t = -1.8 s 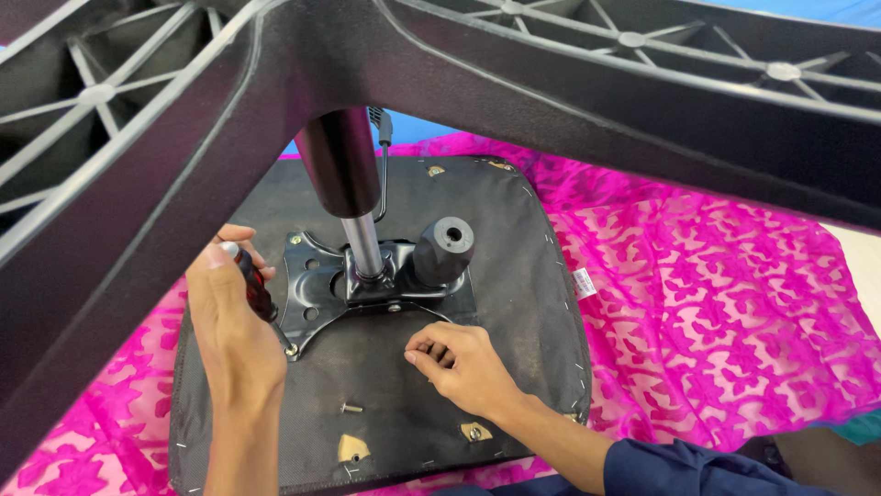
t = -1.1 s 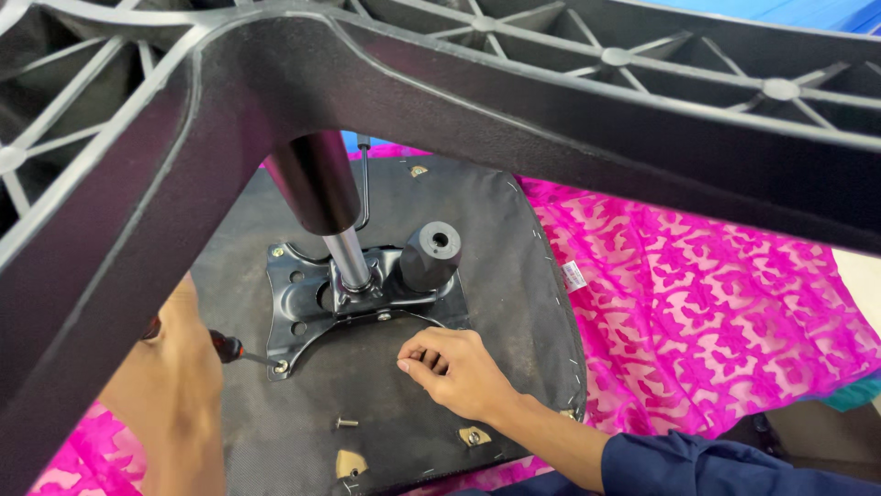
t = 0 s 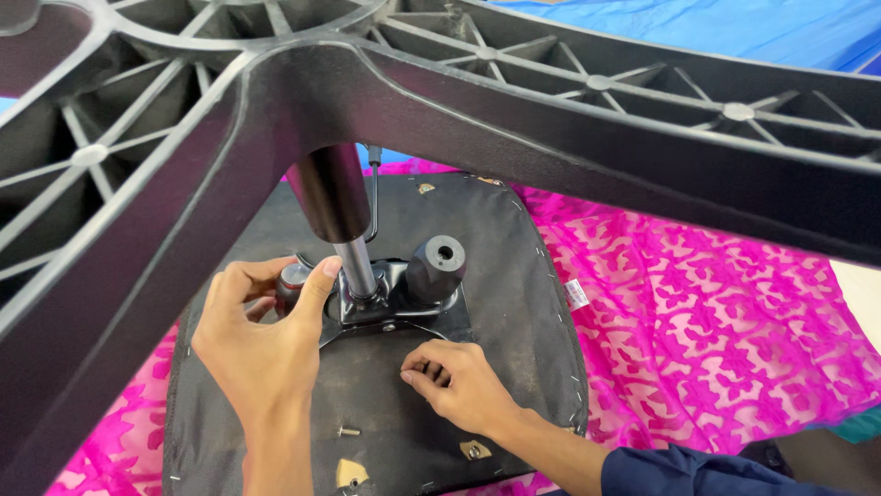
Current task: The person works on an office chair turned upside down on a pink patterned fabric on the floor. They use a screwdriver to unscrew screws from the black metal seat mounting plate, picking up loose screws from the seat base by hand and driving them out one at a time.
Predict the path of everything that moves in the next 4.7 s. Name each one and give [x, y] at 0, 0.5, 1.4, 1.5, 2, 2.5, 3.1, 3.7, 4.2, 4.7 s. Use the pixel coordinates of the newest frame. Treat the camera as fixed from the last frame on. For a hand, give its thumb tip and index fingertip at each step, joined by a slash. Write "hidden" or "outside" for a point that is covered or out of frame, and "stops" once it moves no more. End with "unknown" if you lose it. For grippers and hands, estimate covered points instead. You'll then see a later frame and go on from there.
black-handled screwdriver with silver cap: [290, 289] [230, 299] [251, 296] [254, 296] [267, 294] [256, 302] [220, 315] [218, 310] [253, 318] [269, 319]
left hand: [328, 259]/[293, 269] [257, 258]/[254, 260] [265, 262]/[307, 271] [258, 269]/[305, 276] [290, 265]/[284, 266] [285, 272]/[260, 304] [253, 260]/[252, 264] [242, 263]/[244, 277] [219, 281]/[251, 275] [298, 284]/[260, 299]

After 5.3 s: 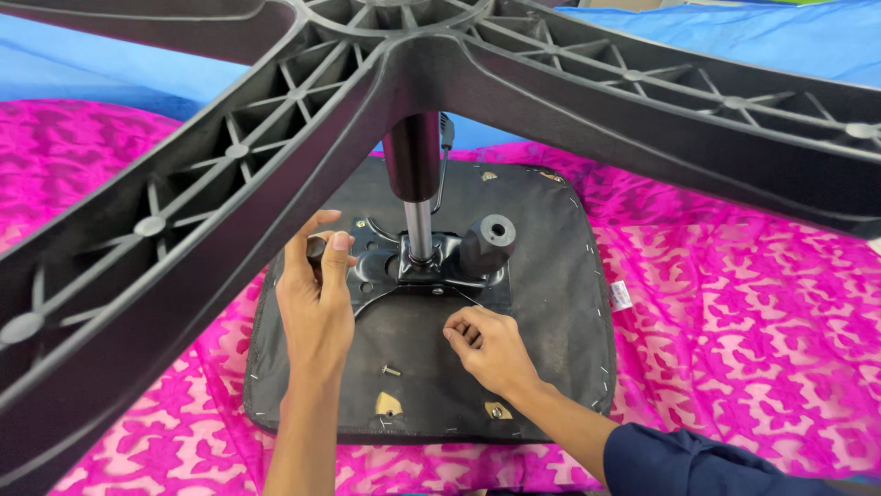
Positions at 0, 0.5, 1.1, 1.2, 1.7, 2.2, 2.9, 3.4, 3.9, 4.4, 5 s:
black-handled screwdriver with silver cap: [317, 258] [334, 277] [330, 276] [327, 278] [320, 267] [312, 261] [301, 262] [328, 264] [320, 250] [341, 244] [350, 233]
left hand: [342, 234]/[334, 215] [360, 249]/[361, 257] [358, 241]/[361, 247] [355, 241]/[356, 244] [335, 229]/[348, 234] [323, 225]/[338, 238] [310, 226]/[330, 241] [341, 231]/[357, 224] [340, 222]/[344, 208] [390, 218]/[349, 237] [388, 200]/[372, 237]
right hand: [448, 334]/[450, 330] [447, 336]/[449, 331] [442, 336]/[446, 334] [443, 336]/[447, 334] [443, 337]/[447, 334] [439, 352]/[440, 347] [439, 352]/[442, 347] [437, 349]/[440, 345] [436, 348]/[438, 345] [437, 342]/[439, 339] [440, 342]/[442, 338]

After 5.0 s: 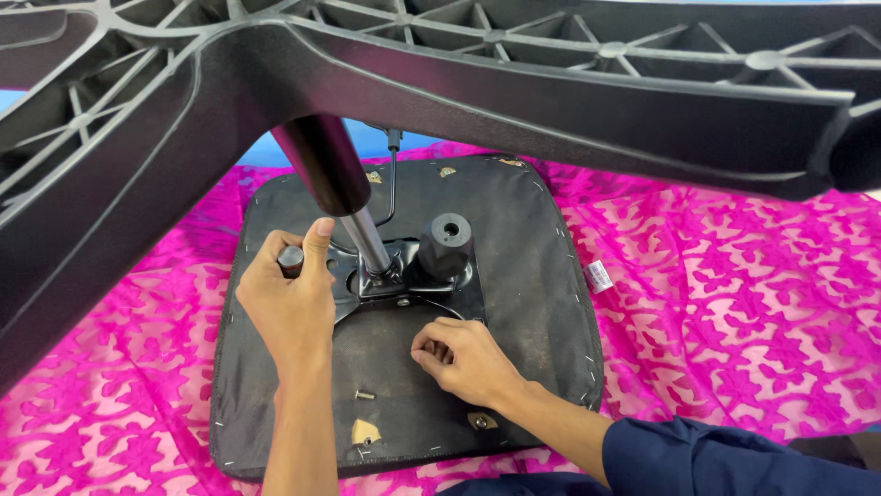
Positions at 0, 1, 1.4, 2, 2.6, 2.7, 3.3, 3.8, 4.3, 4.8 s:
black-handled screwdriver with silver cap: [290, 262] [315, 301] [350, 303] [304, 291] [296, 285] [291, 283] [259, 279] [268, 280] [277, 281] [280, 296]
left hand: [325, 221]/[317, 262] [338, 254]/[333, 307] [374, 262]/[362, 313] [322, 242]/[328, 297] [312, 251]/[315, 274] [302, 245]/[316, 274] [263, 245]/[299, 260] [249, 261]/[278, 256] [290, 278]/[282, 248] [317, 270]/[276, 280]

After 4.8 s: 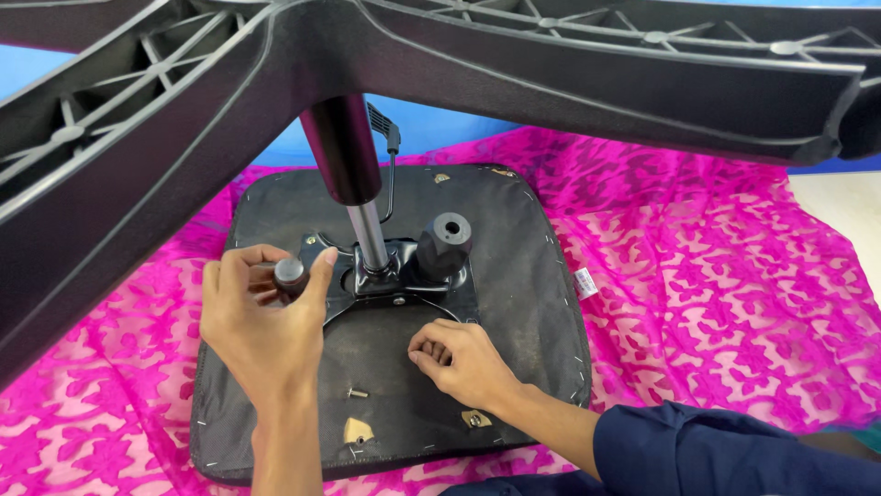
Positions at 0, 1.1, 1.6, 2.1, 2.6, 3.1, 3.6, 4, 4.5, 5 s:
black-handled screwdriver with silver cap: [290, 278] [303, 265] [255, 273] [274, 291] [284, 298] [265, 293] [286, 285] [291, 264] [303, 279] [299, 299]
left hand: [329, 254]/[287, 263] [274, 232]/[312, 238] [269, 231]/[273, 265] [293, 239]/[309, 272] [318, 246]/[323, 294] [297, 241]/[307, 295] [302, 229]/[316, 288] [296, 247]/[315, 245] [321, 246]/[307, 262] [314, 265]/[293, 297]
right hand: [413, 359]/[415, 353] [410, 358]/[412, 354] [409, 362]/[411, 358] [410, 360]/[412, 358] [412, 362]/[414, 359] [409, 375]/[411, 368] stops

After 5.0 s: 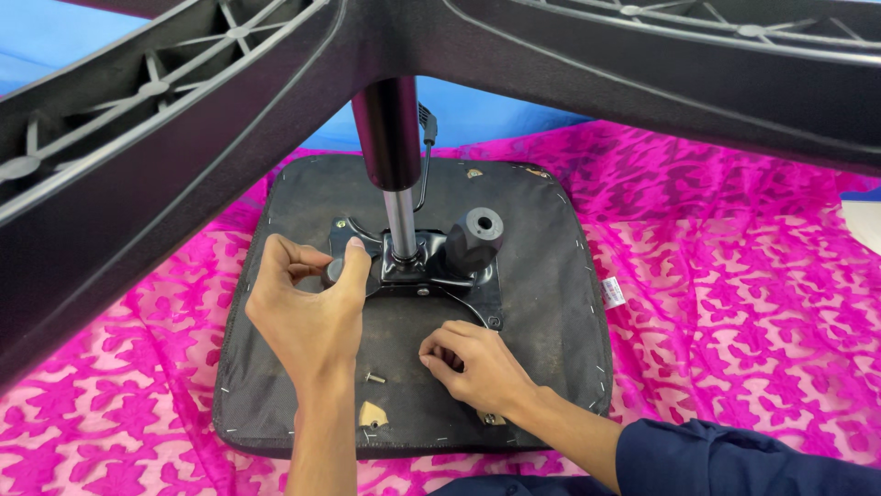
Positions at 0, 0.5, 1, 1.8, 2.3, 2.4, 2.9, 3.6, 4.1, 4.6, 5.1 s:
black-handled screwdriver with silver cap: [333, 274] [333, 286] [327, 290] [317, 272] [289, 269] [278, 271] [290, 257] [319, 292] [332, 280] [278, 297] [312, 284]
left hand: [351, 242]/[328, 272] [343, 246]/[326, 278] [339, 242]/[355, 270] [329, 225]/[345, 238] [300, 217]/[327, 249] [281, 225]/[314, 239] [316, 233]/[307, 240] [356, 249]/[334, 274] [354, 258]/[353, 263] [284, 255]/[290, 236] [334, 262]/[320, 247]

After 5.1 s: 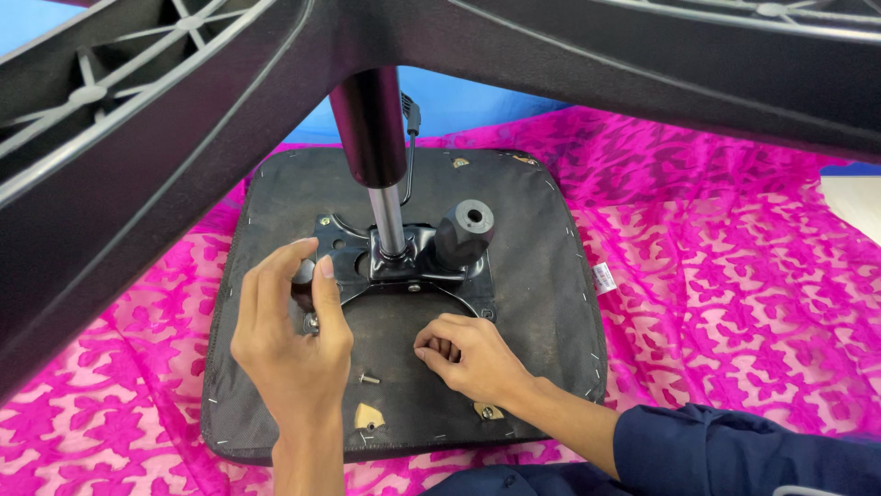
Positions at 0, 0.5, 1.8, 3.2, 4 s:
black-handled screwdriver with silver cap: [304, 287] [306, 310] [289, 281] [288, 284] [290, 272]
left hand: [325, 263]/[310, 248] [351, 268]/[301, 302] [322, 254]/[299, 260] [235, 249]/[271, 234] [284, 219]/[266, 254]

